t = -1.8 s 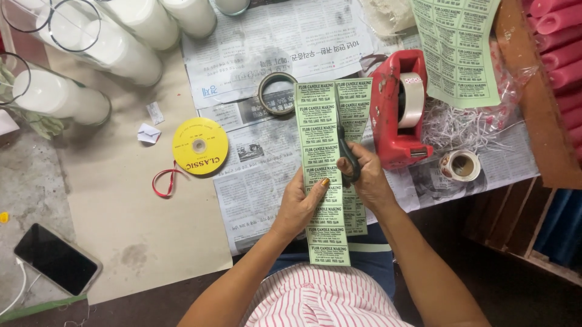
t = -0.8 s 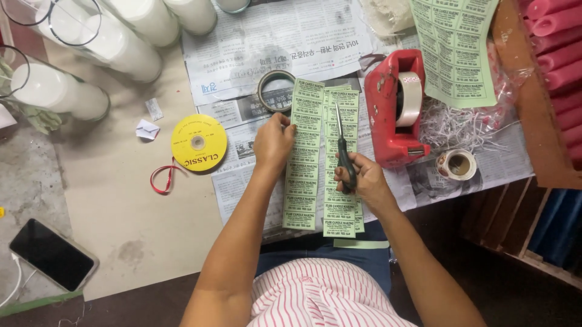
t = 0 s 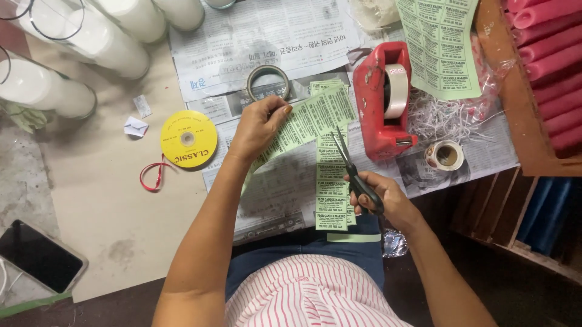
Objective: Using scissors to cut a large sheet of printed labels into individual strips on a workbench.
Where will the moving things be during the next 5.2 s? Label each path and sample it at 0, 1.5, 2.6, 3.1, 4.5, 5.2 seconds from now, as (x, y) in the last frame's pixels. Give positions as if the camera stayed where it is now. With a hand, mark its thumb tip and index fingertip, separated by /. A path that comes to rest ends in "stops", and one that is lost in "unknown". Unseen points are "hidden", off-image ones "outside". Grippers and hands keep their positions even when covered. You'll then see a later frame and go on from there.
black-handled scissors: (352, 171) (349, 158) (342, 161) (344, 161) (340, 174) (341, 169)
strip of green printed labels: (296, 129) (287, 141) (296, 151) (292, 155) (297, 160) (297, 166)
left hand: (289, 109)/(291, 111) (288, 120)/(289, 121) (307, 124)/(309, 125) (309, 129)/(311, 129) (303, 143)/(302, 144) (312, 151)/(308, 152)
right hand: (355, 197)/(347, 181) (349, 176)/(344, 172) (343, 184)/(337, 170) (343, 185)/(339, 174) (342, 200)/(338, 188) (342, 191)/(337, 180)

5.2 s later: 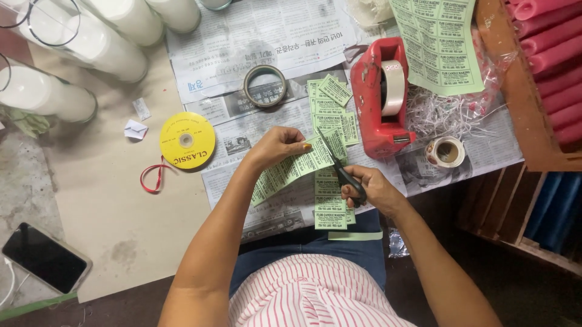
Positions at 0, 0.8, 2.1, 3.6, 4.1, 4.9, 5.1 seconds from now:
strip of green printed labels: (295, 165) (296, 146) (288, 144) (305, 156) (292, 139) (305, 143) (307, 149)
left hand: (310, 150)/(306, 151) (295, 134)/(293, 135) (292, 129)/(291, 128) (314, 141)/(309, 124) (284, 140)/(282, 120) (297, 143)/(296, 121) (302, 146)/(301, 124)

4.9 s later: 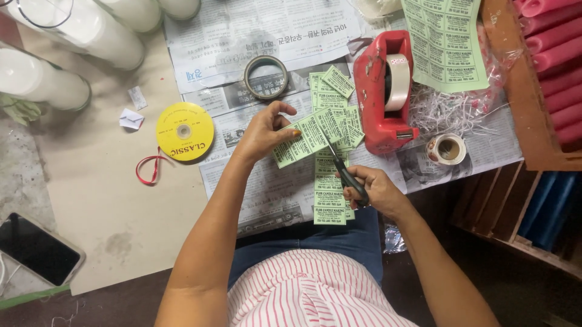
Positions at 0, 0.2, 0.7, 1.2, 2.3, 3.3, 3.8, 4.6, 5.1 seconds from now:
black-handled scissors: (340, 165) (341, 162) (347, 156) (342, 168) (343, 159) (346, 153) (337, 167) (339, 161) (357, 147)
strip of green printed labels: (306, 138) (308, 144) (315, 142) (308, 126) (317, 140) (314, 133) (315, 127) (321, 142) (336, 138)
left hand: (298, 137)/(296, 115) (302, 140)/(302, 118) (302, 144)/(300, 119) (294, 129)/(289, 103) (309, 143)/(305, 119) (303, 140)/(297, 116) (305, 134)/(295, 110) (317, 144)/(310, 123) (333, 125)/(326, 107)
right hand: (342, 192)/(338, 179) (343, 185)/(337, 174) (345, 177)/(343, 167) (344, 191)/(339, 180) (345, 185)/(339, 170) (342, 176)/(341, 165) (337, 190)/(333, 179) (337, 184)/(333, 169) (349, 171)/(349, 158)

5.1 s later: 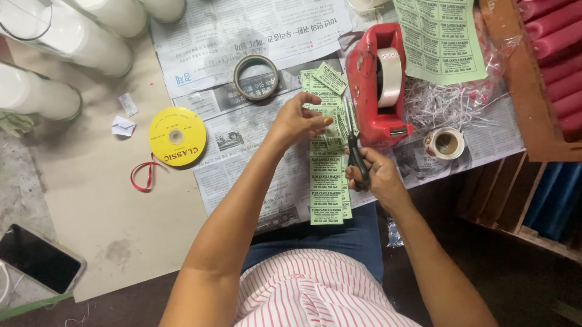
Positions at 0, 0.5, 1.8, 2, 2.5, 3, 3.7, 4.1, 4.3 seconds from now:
black-handled scissors: (353, 144) (345, 160) (337, 166) (341, 166) (343, 158) (341, 155) (340, 151) (338, 165) (333, 163)
strip of green printed labels: (326, 154) (325, 151) (282, 136) (278, 131) (279, 146) (280, 145) (284, 154) (271, 147) (278, 150)
left hand: (328, 122)/(319, 103) (308, 108)/(303, 100) (274, 107)/(274, 101) (278, 105)/(282, 107) (289, 118)/(289, 121) (290, 118)/(289, 122) (295, 125)/(294, 129) (285, 113)/(286, 118) (294, 115)/(293, 118)
right hand: (344, 169)/(345, 155) (335, 182)/(338, 170) (333, 196)/(334, 175) (339, 194)/(337, 174) (347, 188)/(341, 172) (343, 187)/(339, 170) (339, 178)/(337, 163) (343, 190)/(337, 179) (336, 188)/(330, 176)

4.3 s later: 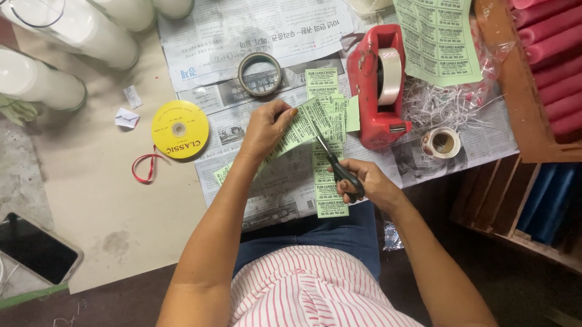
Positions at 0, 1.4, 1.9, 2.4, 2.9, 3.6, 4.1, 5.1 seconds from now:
black-handled scissors: (333, 160) (340, 148) (334, 159) (335, 157) (338, 151) (337, 162) (343, 161) (341, 157)
strip of green printed labels: (281, 142) (291, 142) (288, 141) (288, 146) (289, 149) (279, 139) (291, 137) (295, 144)
left hand: (296, 112)/(295, 115) (289, 129)/(285, 131) (293, 120)/(292, 121) (298, 125)/(295, 126) (299, 132)/(294, 132) (288, 123)/(287, 109) (289, 127)/(289, 113) (296, 130)/(297, 117)
right hand: (336, 184)/(330, 173) (338, 171)/(337, 159) (337, 182)/(333, 171) (336, 183)/(332, 168) (336, 177)/(335, 163) (341, 186)/(336, 176) (348, 183)/(341, 175) (345, 185)/(340, 170)

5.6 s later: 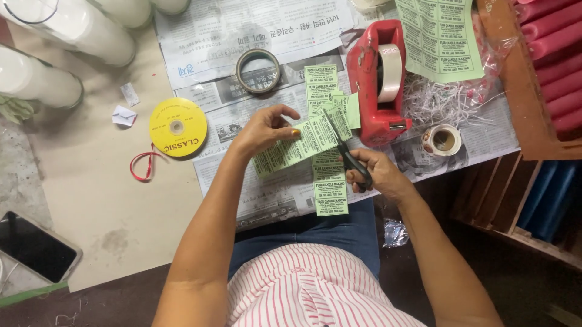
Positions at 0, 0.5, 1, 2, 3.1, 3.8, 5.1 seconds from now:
black-handled scissors: (343, 148) (340, 158) (336, 151) (331, 159) (331, 155) (342, 140) (335, 147)
strip of green printed labels: (297, 144) (281, 124) (294, 130) (289, 128) (295, 131) (307, 129) (310, 131)
left hand: (299, 137)/(300, 119) (269, 126)/(270, 108) (282, 132)/(283, 115) (283, 125)/(284, 107) (292, 125)/(293, 108) (287, 133)/(289, 112) (301, 134)/(299, 111)
right hand: (344, 174)/(340, 160) (344, 182)/(338, 172) (338, 178)/(334, 163) (334, 183)/(328, 172) (333, 185)/(330, 169) (339, 167)/(340, 156) (336, 172)/(333, 159)

